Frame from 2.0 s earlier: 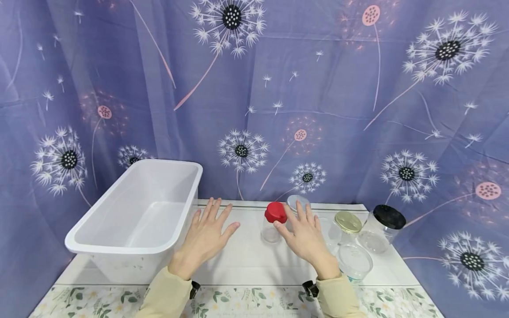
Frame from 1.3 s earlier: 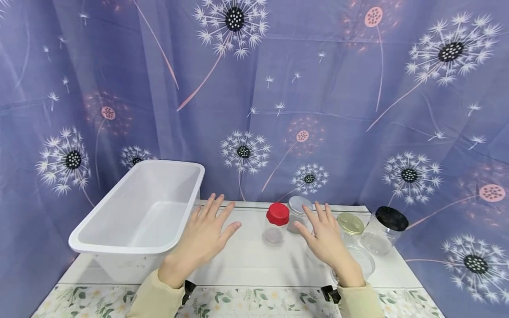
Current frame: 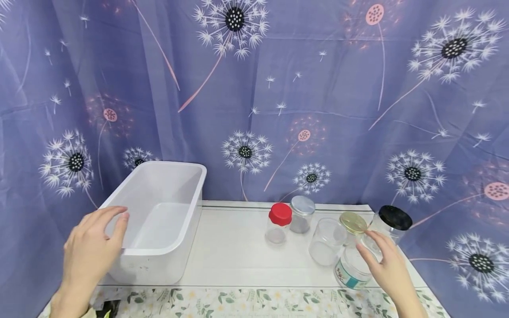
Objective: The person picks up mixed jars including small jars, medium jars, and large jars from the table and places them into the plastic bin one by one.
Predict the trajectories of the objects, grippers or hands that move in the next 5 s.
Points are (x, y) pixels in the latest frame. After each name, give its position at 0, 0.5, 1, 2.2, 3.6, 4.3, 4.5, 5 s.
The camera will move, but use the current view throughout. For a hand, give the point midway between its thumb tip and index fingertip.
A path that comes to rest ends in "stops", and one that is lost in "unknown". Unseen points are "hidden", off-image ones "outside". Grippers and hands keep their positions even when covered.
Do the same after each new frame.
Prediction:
clear jar with teal label: (354, 269) (354, 269) (354, 267) (345, 266) (271, 205) (201, 196) (184, 190) (155, 197)
left hand: (127, 210) (99, 215) (89, 220) (94, 228) stops
right hand: (364, 237) (368, 249) (366, 257) (356, 258) (275, 206) (207, 197) (187, 190) (156, 198)

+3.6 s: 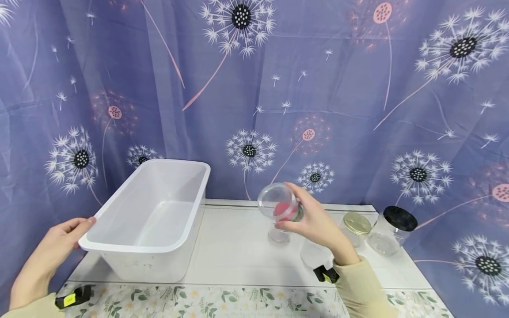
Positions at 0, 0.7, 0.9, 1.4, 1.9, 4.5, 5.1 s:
clear jar with teal label: (280, 204) (207, 194) (190, 188) (160, 195) (151, 212) (157, 242) (157, 242)
right hand: (280, 205) (212, 195) (192, 189) (161, 196) (151, 214) (163, 204) (239, 212)

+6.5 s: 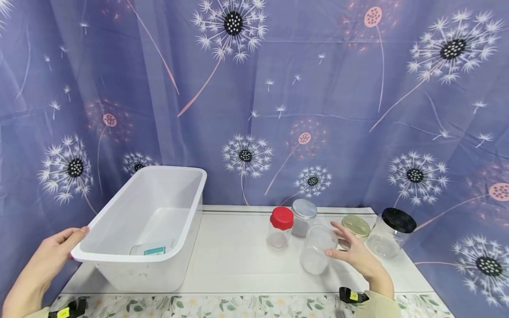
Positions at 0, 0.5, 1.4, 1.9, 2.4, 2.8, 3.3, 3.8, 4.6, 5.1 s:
tall translucent plastic jar: (318, 250) (319, 251) (319, 249) (322, 251) (329, 249) (330, 243) (330, 231) (294, 220) (177, 195) (144, 199)
right hand: (331, 236) (328, 244) (325, 242) (329, 239) (335, 235) (335, 234) (333, 226) (298, 216) (182, 197) (150, 198)

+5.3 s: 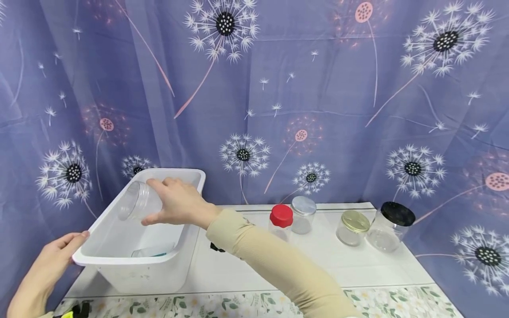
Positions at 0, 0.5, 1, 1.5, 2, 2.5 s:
tall translucent plastic jar: (141, 203) (145, 220) (146, 226) (147, 231) stops
right hand: (147, 203) (145, 218) (147, 226) (151, 232) stops

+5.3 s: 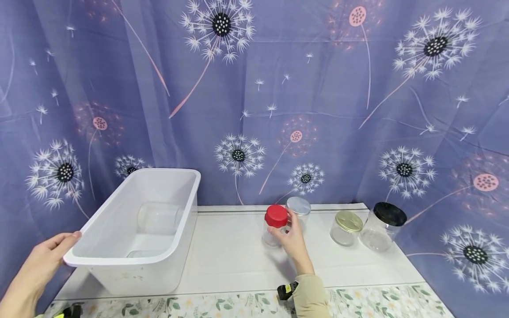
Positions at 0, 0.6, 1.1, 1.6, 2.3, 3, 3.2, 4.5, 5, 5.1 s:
small jar with red lid: (274, 224) (274, 225) (275, 225) (274, 221) (269, 216) (252, 216) (247, 217) (176, 208) (142, 208) (140, 209)
right hand: (280, 218) (279, 221) (278, 222) (277, 218) (271, 214) (253, 214) (248, 215) (180, 209) (149, 209) (146, 209)

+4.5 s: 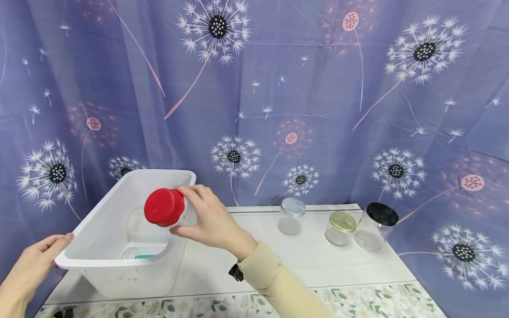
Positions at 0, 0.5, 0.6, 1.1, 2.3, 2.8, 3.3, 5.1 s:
small jar with red lid: (172, 208) (137, 208) (135, 209) (120, 224) (127, 235) (131, 237) (138, 236) (144, 239)
right hand: (175, 209) (144, 209) (141, 210) (125, 223) (132, 238) (128, 236) (126, 226) (342, 196)

